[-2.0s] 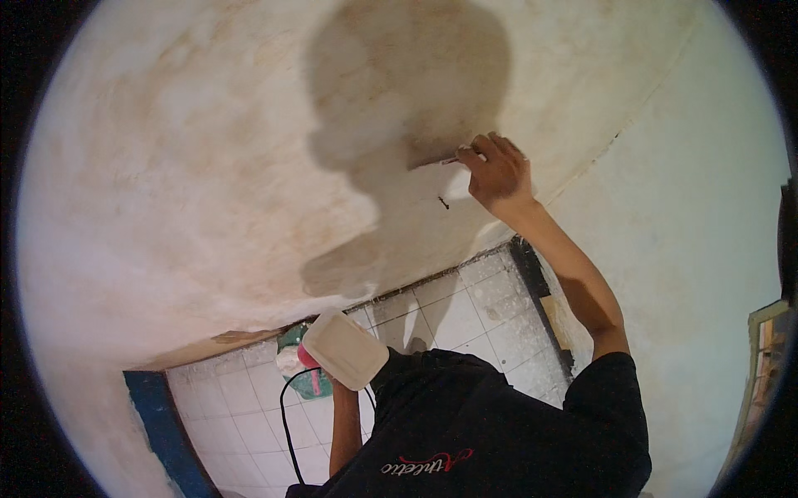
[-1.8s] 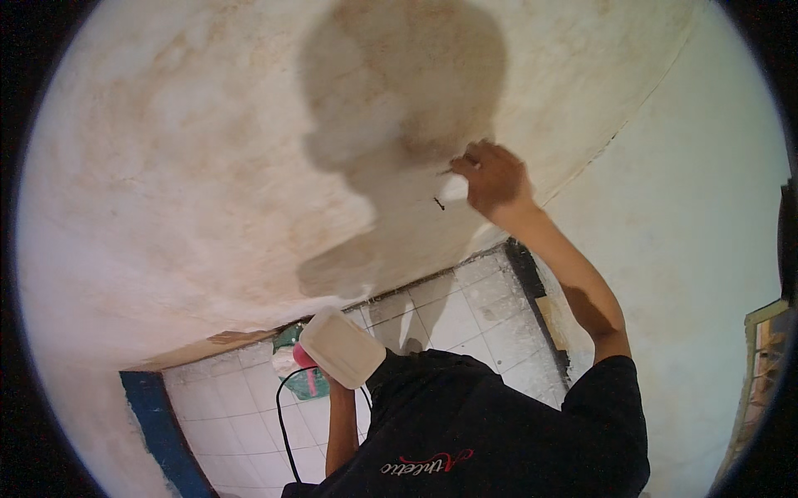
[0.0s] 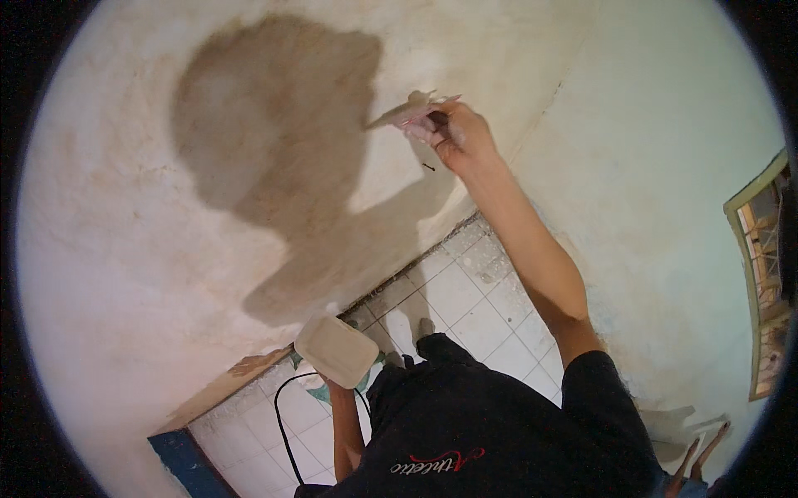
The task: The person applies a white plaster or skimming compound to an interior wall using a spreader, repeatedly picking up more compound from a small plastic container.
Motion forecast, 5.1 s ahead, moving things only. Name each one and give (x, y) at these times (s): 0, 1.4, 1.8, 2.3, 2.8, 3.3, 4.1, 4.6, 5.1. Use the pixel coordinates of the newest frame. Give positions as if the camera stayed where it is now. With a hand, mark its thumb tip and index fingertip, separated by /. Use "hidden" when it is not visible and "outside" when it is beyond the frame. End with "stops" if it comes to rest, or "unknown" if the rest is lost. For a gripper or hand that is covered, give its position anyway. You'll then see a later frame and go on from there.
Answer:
pink plastic plaster spreader: (415, 118) (432, 207) (367, 215) (399, 212) (369, 194) (413, 245) (375, 225) (374, 153) (353, 214)
white rectangular plastic container: (337, 350) (323, 380) (329, 364) (328, 368) (324, 370) (315, 391) (321, 391) (321, 389) (314, 401)
left hand: (313, 353)/(326, 331) (306, 368)/(320, 351) (310, 349)/(325, 331) (319, 355)/(329, 339) (315, 360)/(327, 348) (303, 380)/(314, 367) (306, 384)/(314, 370) (305, 385)/(311, 370) (300, 395)/(304, 381)
right hand: (441, 105)/(428, 103) (425, 218)/(424, 214) (362, 229)/(368, 215) (406, 208)/(400, 219) (376, 211)/(375, 200) (416, 244)/(411, 240) (375, 220)/(369, 221) (397, 169)/(384, 162) (355, 203)/(348, 202)

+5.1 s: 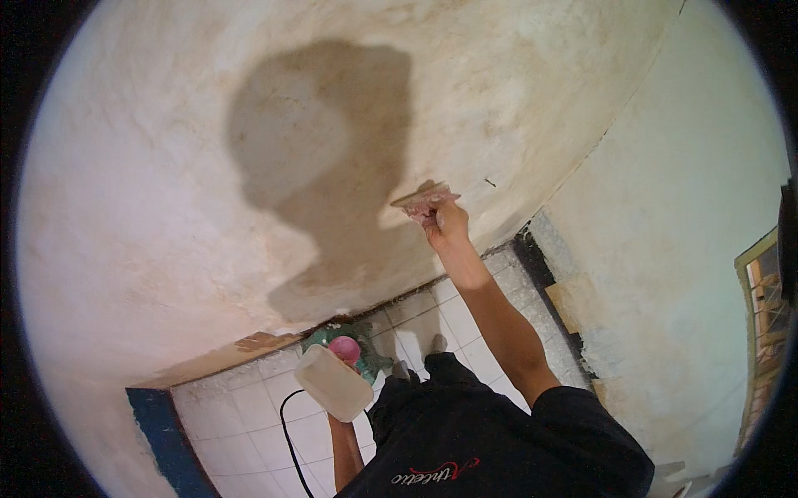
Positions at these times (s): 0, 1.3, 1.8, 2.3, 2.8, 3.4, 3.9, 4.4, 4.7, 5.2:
pink plastic plaster spreader: (426, 204) (418, 185) (473, 138) (430, 178) (405, 237) (390, 138) (524, 154) outside (467, 30) outside
white rectangular plastic container: (334, 382) (338, 393) (342, 384) (326, 393) (337, 384) (333, 390) (331, 390) (338, 364) (347, 358) (345, 365)
left hand: (321, 374)/(328, 360) (324, 381)/(331, 368) (330, 375)/(336, 362) (331, 381)/(331, 367) (347, 368)/(335, 355) (346, 371)/(338, 360) (341, 370)/(339, 361) (343, 348)/(348, 340) (351, 339)/(358, 331) (357, 330)/(368, 322)
right hand: (430, 195)/(424, 192) (432, 173)/(425, 174) (492, 152)/(482, 143) (451, 170)/(447, 165) (415, 222)/(407, 218) (404, 143)/(390, 132) (531, 167)/(528, 156) (539, 15)/(538, 3) (494, 54)/(485, 32) (522, 32)/(517, 4)

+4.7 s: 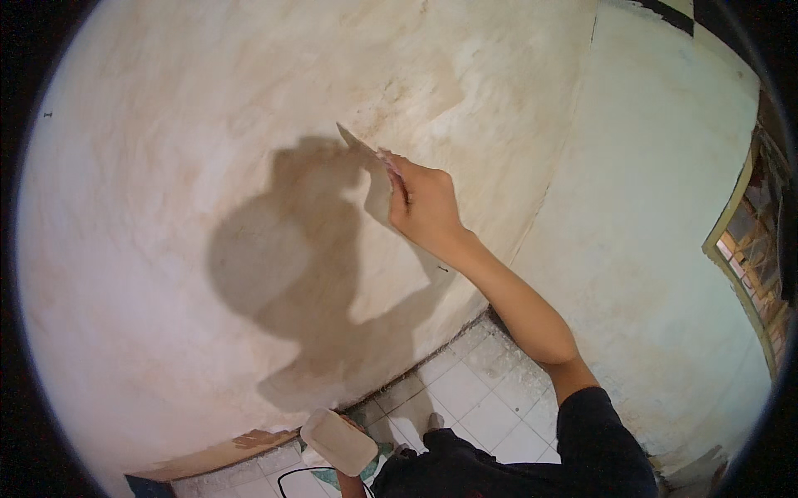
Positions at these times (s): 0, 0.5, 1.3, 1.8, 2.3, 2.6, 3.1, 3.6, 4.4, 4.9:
pink plastic plaster spreader: (378, 158) (408, 113) (471, 156) (459, 163) (356, 393) (411, 472) outside outside (352, 450) (358, 411)
white rectangular plastic container: (339, 442) (338, 449) (346, 437) (345, 448) (361, 449) (386, 472) (413, 497) (420, 489) (355, 449) (368, 417)
left hand: (340, 425)/(346, 418) (344, 417)/(354, 410) (341, 420)/(354, 410) (337, 433)/(351, 422) (343, 444)/(362, 431) (356, 464)/(380, 450) (384, 482)/(418, 473) (383, 474)/(422, 462) (313, 427)/(360, 416) (327, 401)/(365, 387)
right hand: (402, 174)/(392, 156) (425, 144)/(417, 118) (448, 174)/(445, 168) (446, 184)/(442, 185) (371, 391)/(373, 395) (424, 469)/(421, 465) outside (489, 492)/(490, 485) (364, 447)/(365, 441) (365, 407)/(368, 402)

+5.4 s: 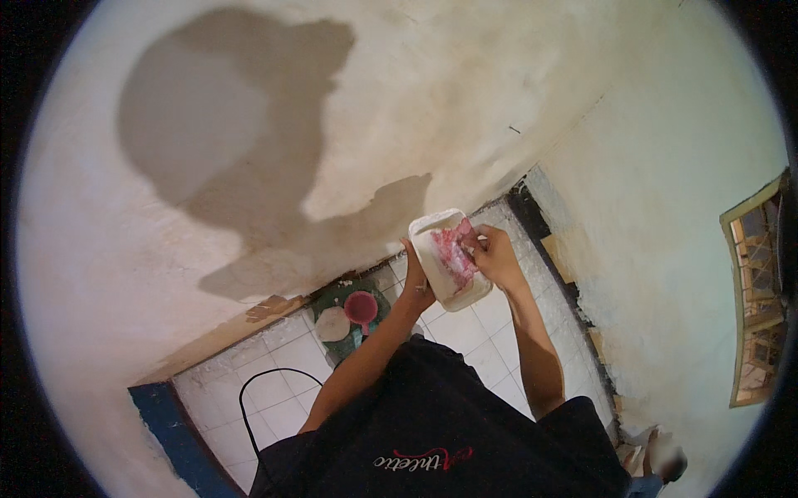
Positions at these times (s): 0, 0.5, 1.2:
pink plastic plaster spreader: (454, 253) (478, 237) (545, 30)
white rectangular plastic container: (449, 260) (457, 244) (388, 262)
left hand: (398, 238)/(447, 229) (405, 219)/(453, 206) (346, 252)/(379, 231)
right hand: (468, 244)/(464, 238) (496, 232)/(485, 221) (568, 20)/(556, 18)

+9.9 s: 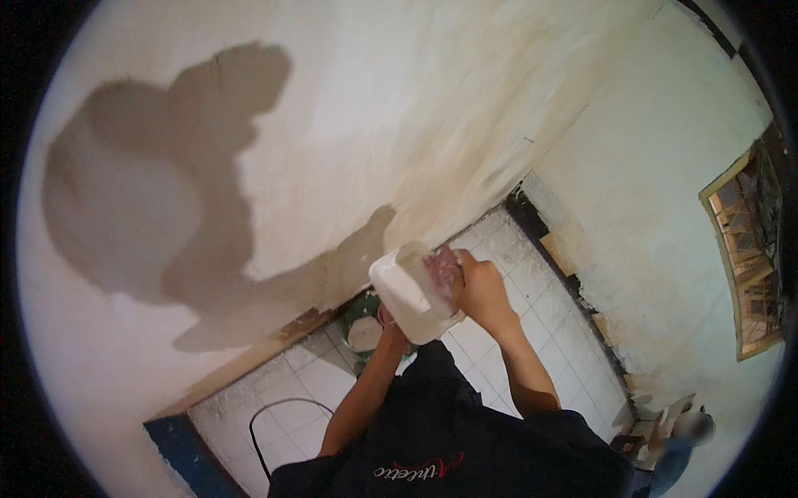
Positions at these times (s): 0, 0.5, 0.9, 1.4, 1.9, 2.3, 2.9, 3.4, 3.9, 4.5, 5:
pink plastic plaster spreader: (440, 274) (442, 271) (429, 274) (426, 280) (424, 262) (403, 203) (450, 112) (402, 188) (458, 54) (405, 216) (428, 113)
white rectangular plastic container: hidden (420, 290) (419, 290) (425, 287) (405, 271) (372, 291) hidden hidden (353, 329) (341, 336) (340, 341)
right hand: (458, 270)/(458, 256) (453, 266)/(457, 265) (440, 266)/(442, 263) (441, 266)/(440, 262) (444, 256)/(434, 252) (427, 197)/(410, 194) (484, 101)/(457, 103) (427, 174)/(414, 173) (510, 48)/(481, 49) (425, 201)/(409, 205) (463, 95)/(440, 100)

